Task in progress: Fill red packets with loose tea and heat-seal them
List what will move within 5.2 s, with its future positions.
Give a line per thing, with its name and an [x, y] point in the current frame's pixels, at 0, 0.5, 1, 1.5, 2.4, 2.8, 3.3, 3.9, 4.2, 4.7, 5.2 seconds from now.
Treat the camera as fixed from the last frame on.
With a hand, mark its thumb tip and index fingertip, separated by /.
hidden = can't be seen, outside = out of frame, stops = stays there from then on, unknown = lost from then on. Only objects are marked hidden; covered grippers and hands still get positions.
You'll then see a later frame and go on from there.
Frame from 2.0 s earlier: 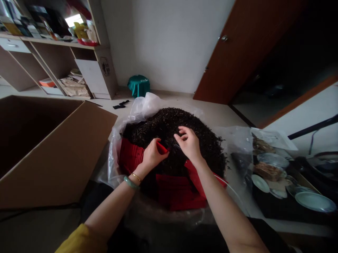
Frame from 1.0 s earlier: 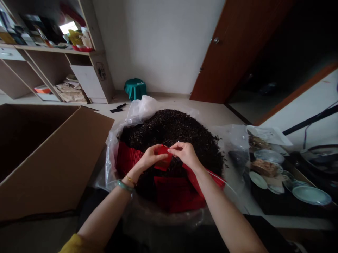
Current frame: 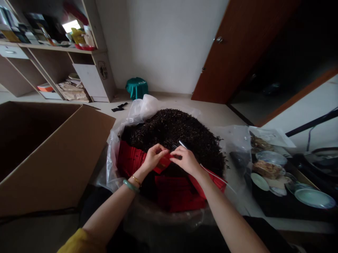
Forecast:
red foil tea packet: [163, 162] [169, 159] [167, 162] [166, 158] [160, 166] [162, 168] [162, 167] [164, 174] [164, 173] [164, 170] [163, 163]
black handheld heat sealer: [186, 149] [186, 149] [186, 149] [186, 149] [171, 157] [172, 157] [171, 156] [177, 149] stops
left hand: [169, 151]/[165, 154] [172, 156]/[170, 152] [173, 156]/[172, 153] [174, 156]/[171, 153] [170, 164]/[168, 161] [171, 167]/[168, 164] [172, 166]/[169, 163] [170, 157]/[169, 162] [167, 155]/[167, 165] [172, 162]/[169, 167] [173, 167]/[169, 161]
right hand: [170, 159]/[169, 158] [170, 151]/[172, 148] [171, 151]/[173, 154] [185, 156]/[187, 151] [174, 159]/[170, 154] [176, 160]/[172, 155] [175, 160]/[172, 155] [170, 160]/[174, 148] [171, 160]/[173, 152] [171, 162]/[171, 159] [178, 153]/[176, 149]

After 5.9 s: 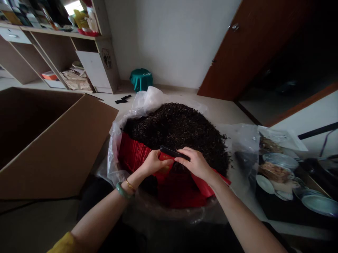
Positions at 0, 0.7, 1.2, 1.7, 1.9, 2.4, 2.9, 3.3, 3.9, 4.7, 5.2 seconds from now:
red foil tea packet: [164, 165] [106, 146] [104, 144] stops
black handheld heat sealer: [176, 154] [170, 150] [171, 150] [182, 152] [183, 154] hidden hidden hidden hidden [188, 157] [188, 157]
red foil tea packet: hidden hidden hidden [168, 178] [168, 171] [171, 159] [172, 160] [172, 160] [173, 157] [171, 161] [165, 155]
left hand: [173, 161]/[170, 159] [130, 139]/[127, 137] [169, 169]/[171, 169] unknown
right hand: [175, 157]/[174, 153] [178, 153]/[178, 149] [177, 155]/[177, 149] [183, 156]/[184, 152] [183, 158]/[185, 153] [176, 157]/[173, 153] [178, 157]/[172, 145] [178, 157]/[179, 164] [173, 160]/[170, 156] [173, 160]/[164, 159] [184, 148]/[176, 155]

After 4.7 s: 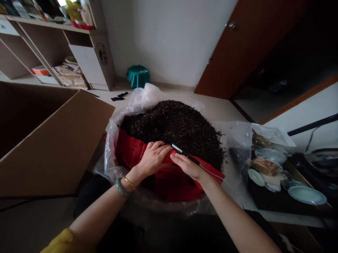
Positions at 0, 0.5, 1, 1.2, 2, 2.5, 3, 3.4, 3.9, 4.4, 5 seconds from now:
red foil tea packet: [168, 157] [163, 151] [163, 151] [163, 151] [160, 148] [163, 149] [162, 151] [161, 154] [160, 154] [155, 148] [155, 150]
left hand: [173, 165]/[172, 148] [164, 157]/[165, 148] [164, 157]/[165, 147] [165, 157]/[165, 147] [164, 155]/[162, 141] [165, 154]/[163, 141] [162, 152]/[165, 136] [162, 151]/[159, 132] [159, 153]/[156, 131] [154, 147]/[159, 141] [154, 147]/[158, 144]
right hand: [170, 154]/[161, 155] [181, 144]/[173, 151] [176, 174]/[165, 156] [174, 174]/[165, 159] [172, 149]/[165, 140] [170, 147]/[163, 139] [166, 150]/[161, 140] [163, 148]/[160, 150] [163, 153]/[161, 151] [162, 154]/[162, 157] [163, 152]/[160, 153]

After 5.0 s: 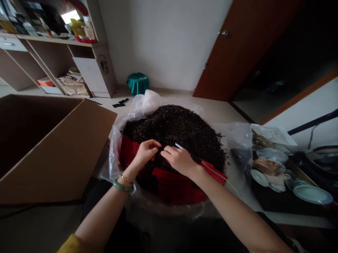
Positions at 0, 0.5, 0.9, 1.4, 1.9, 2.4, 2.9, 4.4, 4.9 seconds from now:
black handheld heat sealer: [185, 152] [185, 152] hidden hidden hidden [184, 149] [182, 149] [174, 147] [173, 148]
red foil tea packet: [158, 154] [160, 153] [166, 154] [163, 159] [164, 159] [166, 158] [164, 157] [163, 159] [163, 160]
left hand: [157, 151]/[161, 147] [165, 158]/[164, 148] [170, 153]/[164, 154] [167, 146]/[166, 148] [174, 158]/[172, 155] [175, 155]/[173, 154] [174, 154]/[172, 152] [175, 155]/[170, 153] [175, 155]/[171, 154]
right hand: [165, 155]/[162, 156] [167, 153]/[165, 154] [166, 147]/[167, 144] [166, 149]/[167, 148] [167, 147]/[167, 149] [177, 151]/[176, 144] [181, 153]/[181, 146] [174, 153]/[171, 144] [172, 152]/[169, 146]

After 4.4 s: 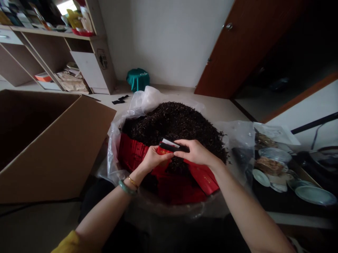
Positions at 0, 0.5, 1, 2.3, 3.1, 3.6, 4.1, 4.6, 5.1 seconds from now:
black handheld heat sealer: [175, 146] [174, 147] [172, 147] hidden [183, 149] stops
red foil tea packet: [163, 160] [163, 160] [163, 161] [163, 158] [101, 151] stops
red foil tea packet: hidden hidden hidden hidden [169, 173] [173, 160] [173, 160] [172, 163] [175, 150]
left hand: [175, 154]/[171, 153] [176, 155]/[171, 154] [176, 156]/[171, 155] [163, 141]/[166, 142] [159, 165]/[162, 167] [163, 150]/[167, 148] [167, 152]/[169, 147] [170, 152]/[171, 140] [176, 157]/[172, 142]
right hand: [174, 153]/[171, 143] [173, 152]/[169, 145] [172, 151]/[168, 146] [173, 142]/[172, 147] [174, 169]/[170, 163] [177, 161]/[170, 150] [172, 156]/[166, 142] [168, 165]/[168, 165] [176, 148]/[175, 148]

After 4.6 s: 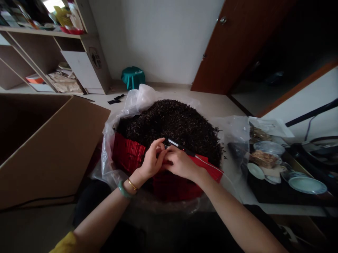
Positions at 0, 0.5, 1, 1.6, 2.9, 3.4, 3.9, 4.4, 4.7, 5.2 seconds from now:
red foil tea packet: [165, 161] [169, 148] [168, 152] [167, 154] [166, 153] [164, 154] [163, 153] [160, 148] stops
left hand: [163, 150]/[163, 139] [169, 155]/[165, 140] [170, 156]/[168, 145] [168, 157]/[168, 147] [163, 158]/[166, 145] [162, 161]/[164, 146] [161, 159]/[162, 143] [159, 153]/[159, 142] stops
right hand: [162, 163]/[162, 163] [169, 146]/[168, 146] [163, 156]/[162, 156] [163, 154]/[161, 152] [166, 148]/[158, 151] [164, 150]/[159, 150] [165, 148]/[158, 148] [174, 142]/[170, 145] [162, 169]/[157, 153] [165, 168]/[157, 157]

